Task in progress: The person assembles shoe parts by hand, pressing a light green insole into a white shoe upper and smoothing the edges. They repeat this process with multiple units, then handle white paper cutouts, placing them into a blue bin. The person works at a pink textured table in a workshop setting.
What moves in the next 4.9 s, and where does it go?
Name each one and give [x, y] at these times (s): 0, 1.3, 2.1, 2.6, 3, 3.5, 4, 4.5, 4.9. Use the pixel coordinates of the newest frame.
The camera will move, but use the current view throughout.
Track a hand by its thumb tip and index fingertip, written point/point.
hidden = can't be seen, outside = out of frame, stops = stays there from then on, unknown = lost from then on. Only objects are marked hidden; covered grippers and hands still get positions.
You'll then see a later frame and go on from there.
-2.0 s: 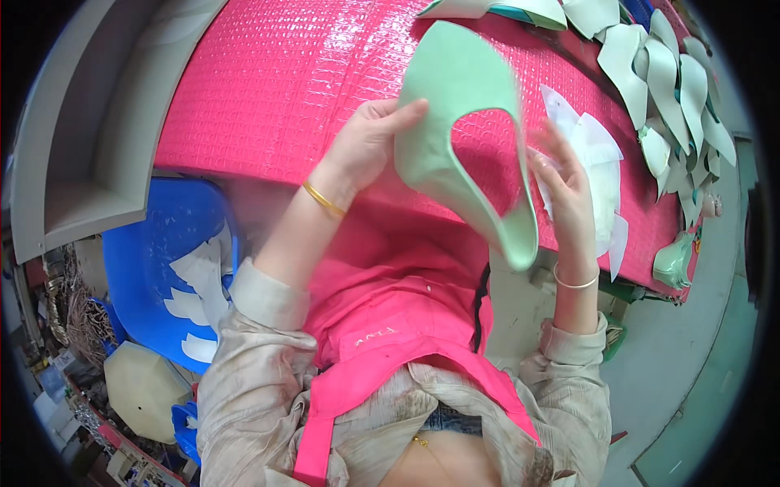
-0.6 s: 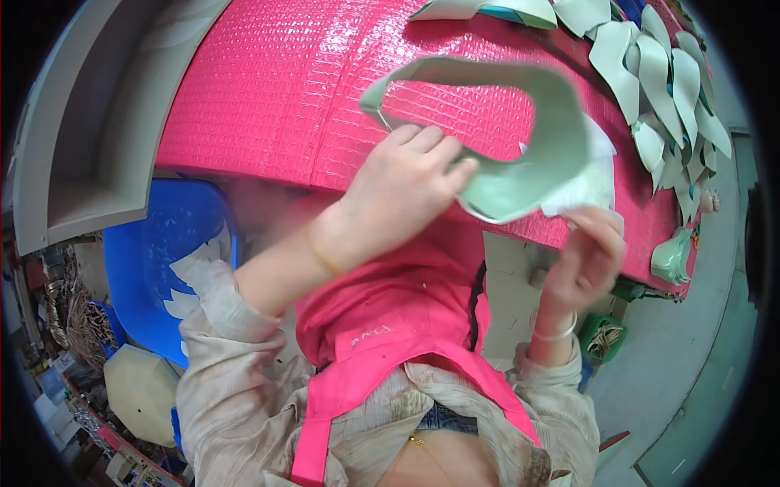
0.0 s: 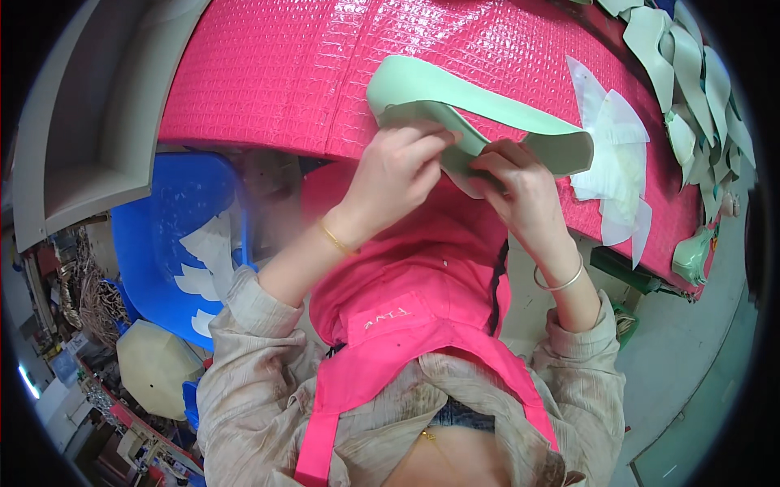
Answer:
light green shoe upper: [469, 122] [472, 124] [466, 132] [471, 125] [474, 123] [479, 119] [466, 121] [467, 120] [477, 152]
left hand: [430, 155]/[452, 136] [436, 164]/[438, 146] [438, 160]/[447, 155] [482, 178]/[491, 123] [475, 204]/[495, 179] [454, 168]/[472, 143] [425, 160]/[443, 148] [412, 152]/[433, 141] [478, 150]/[466, 126]
right hand: [485, 180]/[483, 162] [459, 166]/[461, 153] [501, 180]/[481, 149] [504, 144]/[495, 130] [509, 166]/[504, 145] [496, 165]/[476, 137] [502, 172]/[482, 149] [463, 206]/[459, 154] [538, 118]/[534, 101]

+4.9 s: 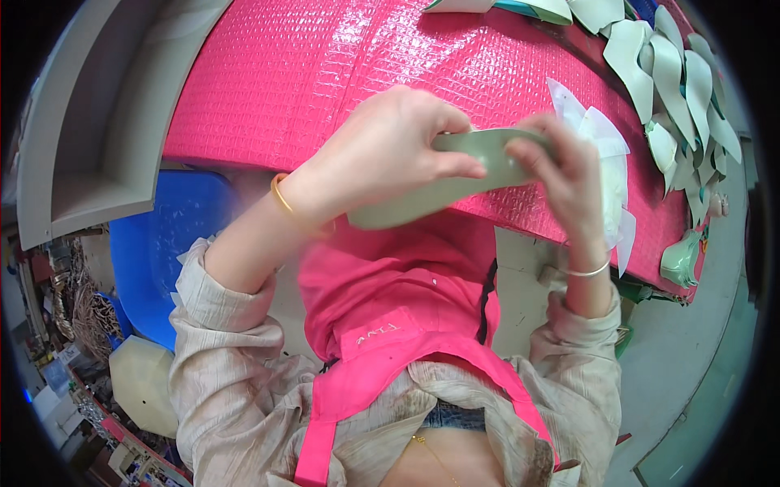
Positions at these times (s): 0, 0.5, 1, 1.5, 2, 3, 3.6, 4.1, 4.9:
light green shoe upper: [457, 173] [406, 130] [403, 126] [408, 152] [376, 163] [672, 260] [681, 257] stops
shoe upper with white backing and green-teal lining: [500, 6] [500, 6] [500, 6] [500, 6] [500, 6] [500, 6] [595, 72] [416, 130] [418, 110]
left hand: [461, 171]/[450, 150] [380, 102]/[398, 100] [373, 77]/[388, 95] [398, 64]/[388, 99] [355, 59]/[371, 100] [498, 49]/[500, 31] [540, 36]/[579, 20] [400, 79]/[396, 62] [531, 178]/[549, 169]
right hand: [515, 139]/[511, 124] [440, 191]/[447, 166] [396, 172]/[408, 176] [414, 235]/[437, 245] [444, 263]/[447, 262] [688, 252]/[683, 264] [624, 104]/[663, 36] [508, 144]/[519, 116] [552, 215]/[554, 207]

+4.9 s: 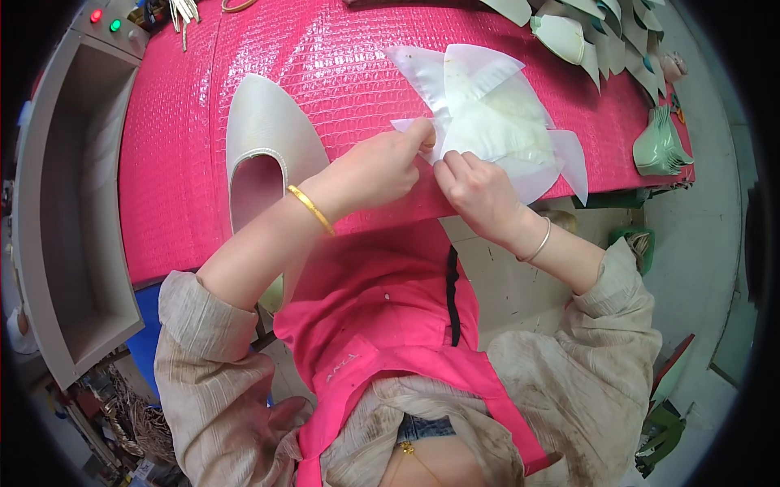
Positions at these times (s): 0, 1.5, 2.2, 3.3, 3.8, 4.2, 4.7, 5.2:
shoe upper with white backing and green-teal lining: [271, 164] [271, 164] [271, 164] [277, 238] [282, 237] [277, 240] [290, 230] [222, 163]
white triangular toe reinforcement sheet: [481, 136] [476, 122] [399, 160] [245, 194] [249, 192] [241, 196] [239, 197] [154, 157]
left hand: [406, 164]/[423, 142] [418, 176]/[439, 159] [404, 143]/[397, 147] [226, 195]/[232, 210] [235, 201]/[232, 208] [242, 243]/[239, 212] [199, 232]/[195, 205] [110, 168]/[108, 158]
right hand: [455, 185]/[451, 177] [495, 126]/[498, 130] [457, 167]/[460, 132] [276, 166]/[283, 181] [278, 167]/[290, 180] [275, 194]/[280, 163] [285, 192]/[294, 162] [246, 82]/[240, 60]

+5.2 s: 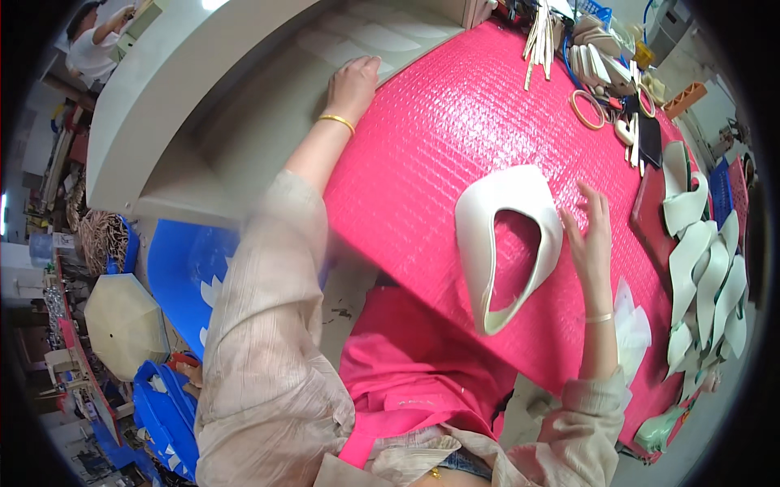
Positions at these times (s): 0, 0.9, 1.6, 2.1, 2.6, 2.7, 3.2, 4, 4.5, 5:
shoe upper with white backing and green-teal lining: [508, 237] [508, 237] [516, 226] [595, 234] [590, 231] [589, 233] [597, 254] [650, 212] [574, 243] [546, 259]
white triangular toe reinforcement sheet: [509, 187] [509, 187] [528, 192] hidden hidden hidden hidden hidden hidden hidden
long white heel reinforcement strip: [339, 52] [405, 73] [602, 355] [637, 335] [628, 336] [625, 340] [646, 302] [665, 280] [587, 325] [538, 327]
left hand: [373, 69]/[378, 59] outside [495, 328]/[481, 311] [618, 307]/[631, 313] [613, 311]/[624, 322] [620, 329]/[615, 337] [695, 238]/[675, 271] [645, 306]/[658, 292] [541, 336]/[552, 324] [539, 334]/[541, 317]
right hand: [568, 209]/[579, 187] [468, 139]/[496, 71] [622, 349]/[636, 323] [648, 345]/[680, 309] [633, 345]/[670, 311] [629, 343]/[669, 307] [606, 336]/[671, 319] [640, 320]/[636, 285] [636, 314]/[644, 304] [562, 294]/[566, 288]

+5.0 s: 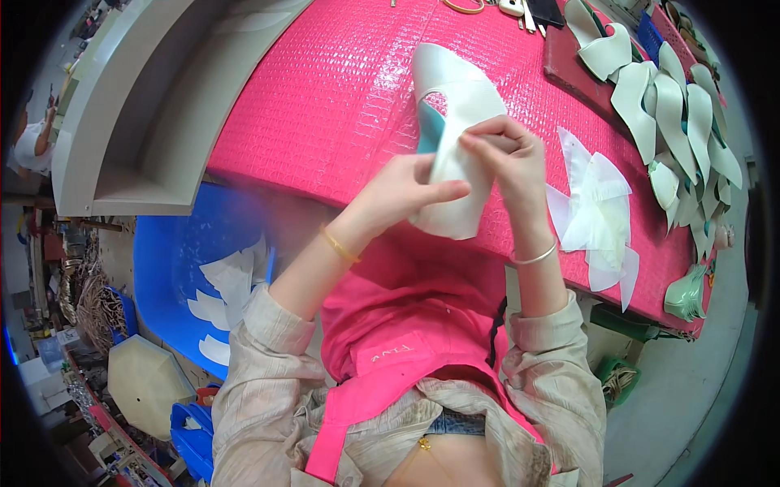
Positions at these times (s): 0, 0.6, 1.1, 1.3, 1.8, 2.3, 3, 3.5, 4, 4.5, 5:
shoe upper with white backing and green-teal lining: [457, 131] [489, 133] [445, 94] [435, 105] [450, 106] [452, 110] [429, 96] [408, 99] [405, 110] [533, 132] [477, 111]
long white heel reinforcement strip: [461, 183] [489, 170] [437, 99] [435, 105] [444, 113] [485, 133] [427, 86] hidden hidden hidden hidden
left hand: [461, 186]/[464, 176] [463, 217]/[466, 207] [388, 62]/[423, 80] [378, 64]/[423, 80] [412, 62]/[438, 81] [489, 185]/[496, 180] [386, 120]/[371, 103] [350, 81]/[340, 91] [285, 56]/[384, 3] [469, 31]/[533, 51] [444, 142]/[483, 131]
right hand: [466, 139]/[469, 133] [525, 89]/[516, 101] [435, 154]/[437, 138] [451, 149]/[438, 149] [465, 137]/[441, 138] [530, 100]/[487, 104] [412, 115]/[412, 100] [459, 99]/[460, 97] [457, 118]/[451, 137] [600, 38]/[565, 25] [512, 47]/[501, 70]

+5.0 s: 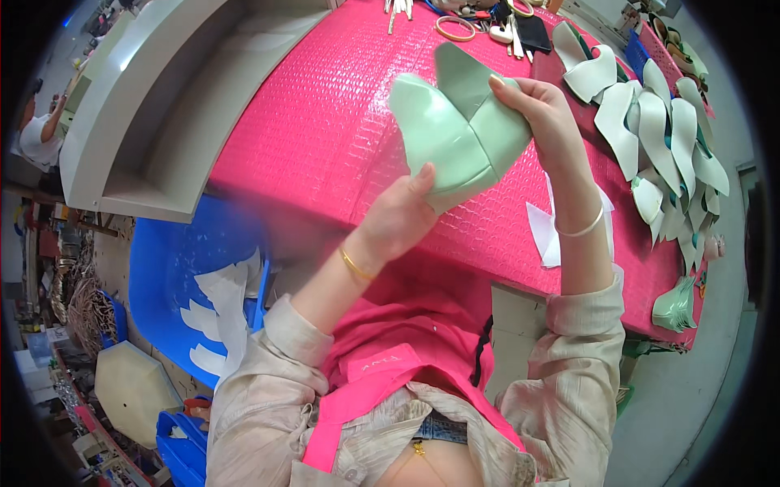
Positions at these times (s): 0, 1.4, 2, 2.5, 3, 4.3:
shoe upper with white backing and green-teal lining: [461, 134] [446, 153] [415, 162] [410, 156] [404, 157] [510, 133]
left hand: [429, 161]/[467, 152] [443, 190]/[446, 176] [421, 199]/[419, 193] [429, 178]/[414, 172] [425, 213]/[431, 188] [491, 199]/[489, 190]
right hand: [494, 75]/[485, 96] [500, 180]/[497, 175] [473, 189]/[470, 191] [454, 181]/[457, 164] [452, 178]/[457, 165] [518, 146]/[509, 134]

